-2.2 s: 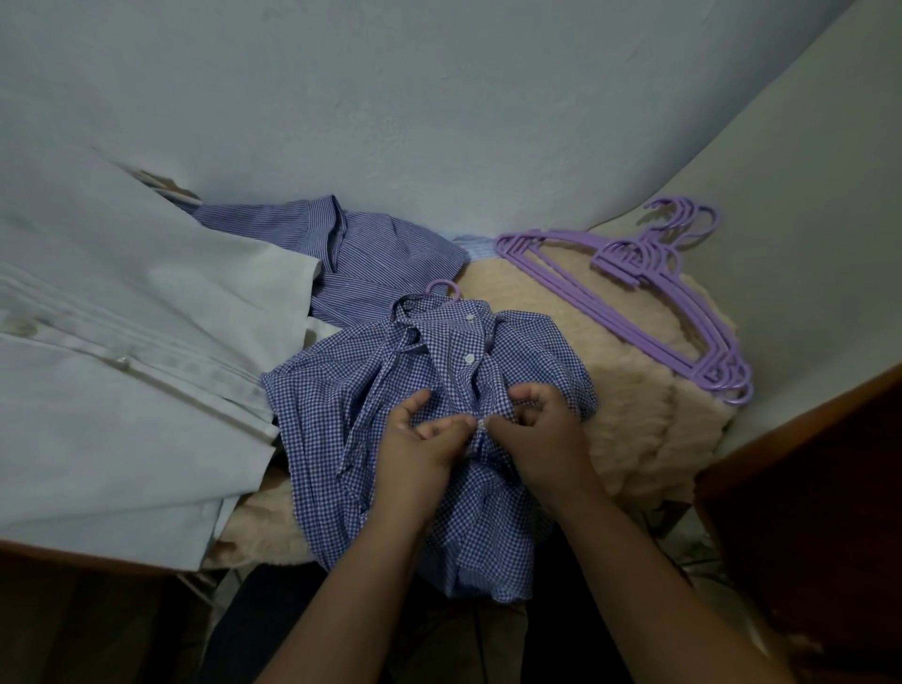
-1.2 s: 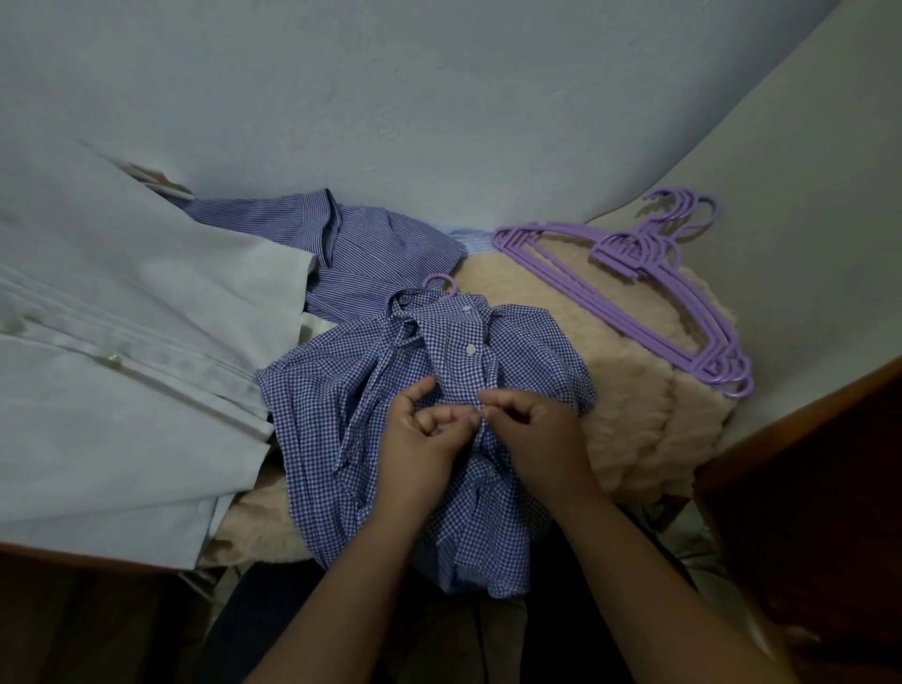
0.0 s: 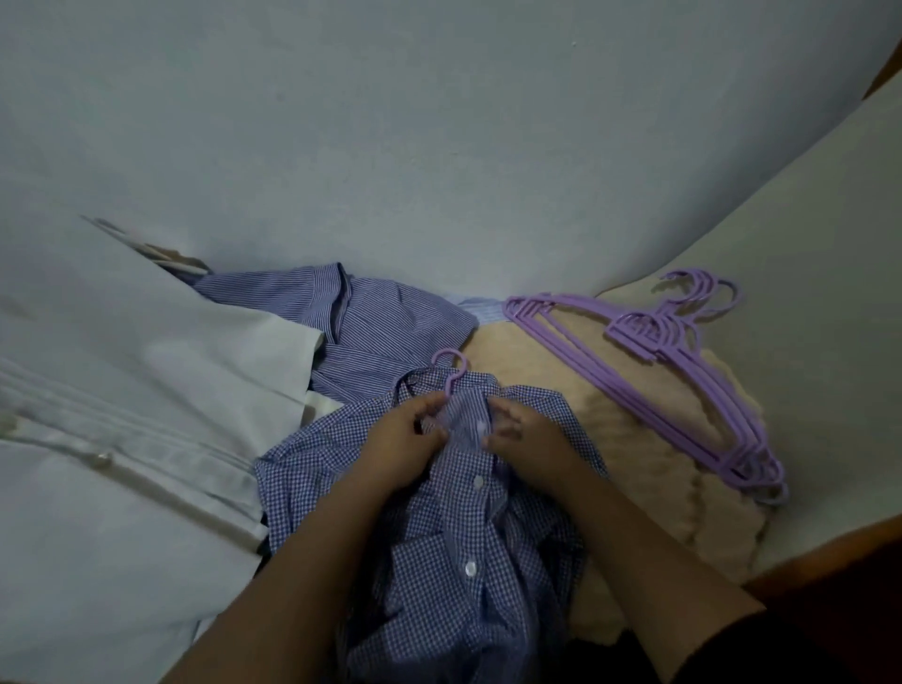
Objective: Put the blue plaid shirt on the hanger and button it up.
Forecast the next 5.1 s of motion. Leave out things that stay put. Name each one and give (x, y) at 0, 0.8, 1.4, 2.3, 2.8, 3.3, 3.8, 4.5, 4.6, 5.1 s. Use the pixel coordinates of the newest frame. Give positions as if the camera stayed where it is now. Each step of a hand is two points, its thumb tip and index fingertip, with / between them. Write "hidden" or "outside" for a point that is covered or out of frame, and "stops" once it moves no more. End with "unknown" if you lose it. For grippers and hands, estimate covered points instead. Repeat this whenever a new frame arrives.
blue plaid shirt: (444, 529) (448, 522) (442, 532) (441, 539) (440, 535) (439, 540) (441, 531) (441, 515) (439, 512) (434, 474)
purple plastic hanger: (451, 381) (443, 393) (444, 388) (443, 390) (441, 388) (443, 390) (443, 389) (441, 385) (440, 372) (404, 224)
left hand: (448, 432)/(446, 394) (407, 382)/(419, 374) (378, 399)/(404, 372) (392, 386)/(387, 393) (383, 405)/(390, 418) (373, 385)/(404, 374) (415, 398)/(403, 360) (414, 392)/(406, 355) (412, 381)/(406, 343) (371, 241)/(344, 170)
right hand: (481, 434)/(482, 401) (471, 381)/(473, 353) (502, 406)/(473, 383) (480, 398)/(493, 380) (497, 387)/(481, 385) (519, 386)/(486, 378) (470, 378)/(472, 356) (431, 394)/(446, 323) (434, 372)/(450, 297) (404, 226)/(423, 44)

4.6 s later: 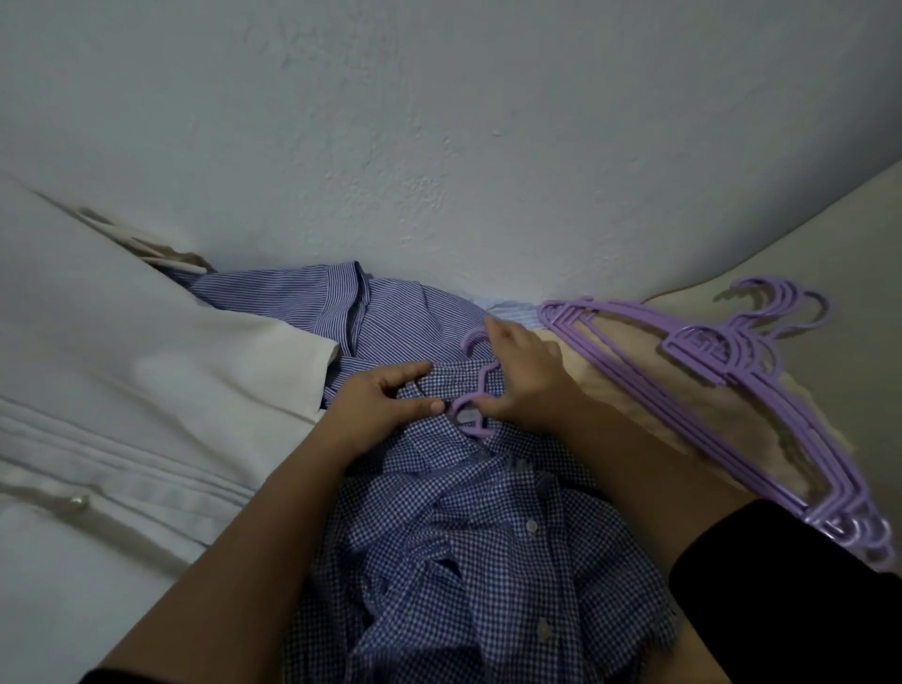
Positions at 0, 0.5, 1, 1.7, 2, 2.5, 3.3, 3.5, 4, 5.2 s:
blue plaid shirt: (472, 564) (487, 466) (529, 350) (511, 267) (518, 240) (499, 209) (446, 177) (432, 143) (416, 46) outside
purple plastic hanger: (476, 398) (477, 243) hidden hidden hidden hidden hidden hidden hidden hidden
left hand: (442, 407)/(434, 359) (416, 257)/(375, 153) unknown
right hand: (466, 393)/(485, 305) (462, 235)/outside unknown

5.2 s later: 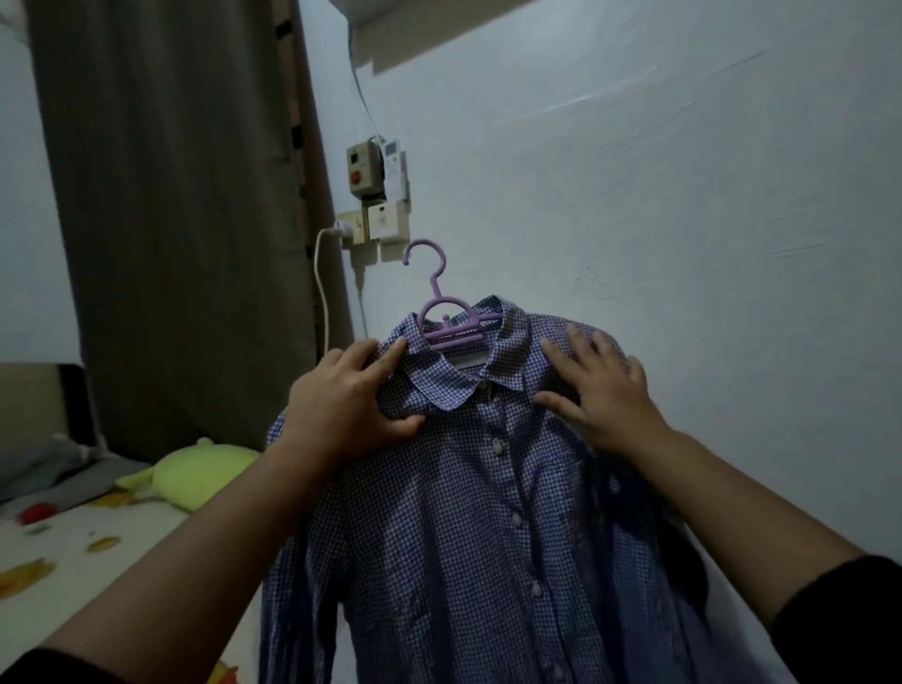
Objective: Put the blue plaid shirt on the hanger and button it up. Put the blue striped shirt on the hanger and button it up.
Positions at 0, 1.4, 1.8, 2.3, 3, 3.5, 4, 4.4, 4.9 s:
blue plaid shirt: (486, 515) (413, 596) (396, 603) stops
blue striped shirt: hidden (577, 562) (577, 562) (577, 562) (662, 651) outside outside outside outside
left hand: (424, 419)/(401, 339) (395, 494)/(386, 463) (527, 588)/(519, 546) outside/(610, 643) (649, 660)/(641, 620) outside outside outside/(702, 660) outside/(696, 660)
right hand: (537, 390)/(544, 334) (410, 498)/(420, 464) (541, 577)/(547, 541) outside/(664, 668) (678, 663)/(684, 656) outside outside outside outside

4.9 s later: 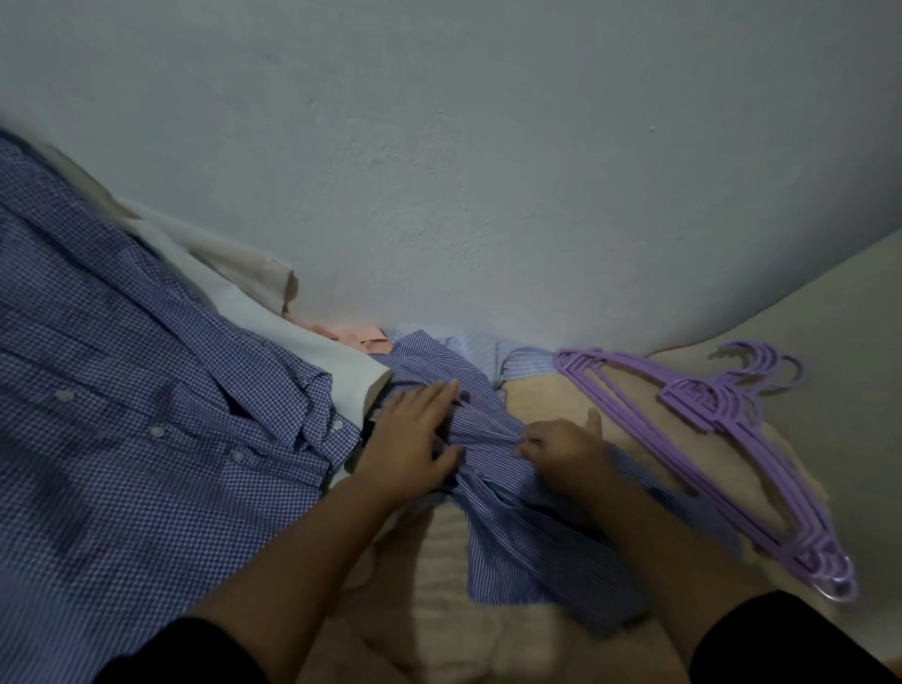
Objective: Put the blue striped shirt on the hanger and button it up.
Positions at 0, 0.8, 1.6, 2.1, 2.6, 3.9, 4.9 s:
blue striped shirt: (507, 472) (532, 492) (532, 493) (478, 477) (568, 521) hidden hidden
left hand: (466, 443)/(454, 377) (432, 421)/(409, 358) (395, 379)/(413, 360) (408, 361)/(411, 320) (420, 358)/(420, 329) unknown
right hand: (517, 438)/(518, 459) (545, 421)/(528, 400) (417, 433)/(412, 403) (498, 401)/(453, 380) (609, 367)/(551, 380) unknown

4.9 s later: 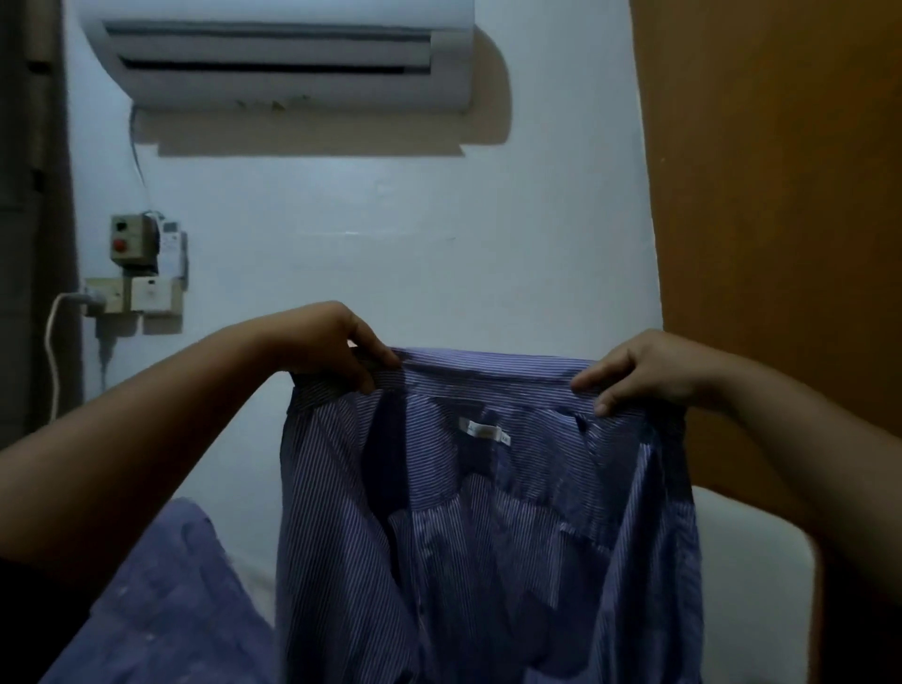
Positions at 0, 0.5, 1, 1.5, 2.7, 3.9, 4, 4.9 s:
blue striped shirt: (486, 529) (474, 420) (471, 585) outside outside outside outside outside
purple plastic hanger: hidden hidden hidden hidden (613, 683) outside outside outside
left hand: (374, 391)/(402, 359) (329, 217)/(360, 161) (374, 464)/(393, 434) (397, 649)/(413, 627) outside outside outside outside
right hand: (594, 412)/(568, 386) (620, 226)/(581, 186) (549, 476)/(529, 447) (517, 661)/(511, 632) outside outside outside outside

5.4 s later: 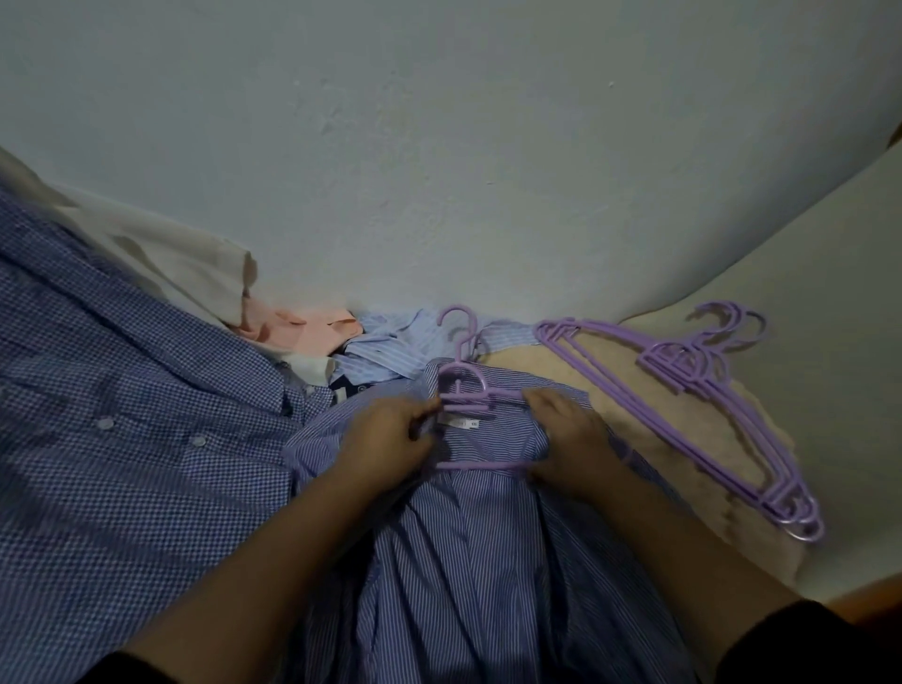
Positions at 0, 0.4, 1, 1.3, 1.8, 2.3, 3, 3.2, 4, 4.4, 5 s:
blue striped shirt: (465, 543) (473, 533) (473, 527) (484, 521) (489, 500) (476, 520) (487, 549) (487, 546) (477, 548) (472, 570) (470, 576)
purple plastic hanger: (464, 395) (456, 409) (453, 408) (444, 390) (439, 350) (455, 375) (460, 381) stops
left hand: (435, 431)/(449, 394) (459, 486)/(451, 380) (460, 479)/(447, 380) (456, 461)/(431, 349) (460, 411)/(418, 304) (455, 449)/(416, 382) (463, 502)/(444, 457) (470, 479)/(466, 448) (451, 495)/(429, 468) (447, 508)/(422, 484) (456, 538)/(436, 527)
right hand: (515, 467)/(525, 383) (511, 462)/(526, 387) (570, 419)/(565, 404) (603, 380)/(595, 357) (570, 336)/(549, 317) (531, 439)/(531, 405) (508, 494)/(509, 474) (499, 472)/(505, 449) (506, 495)/(502, 471) (506, 513)/(515, 487) (484, 546)/(492, 517)

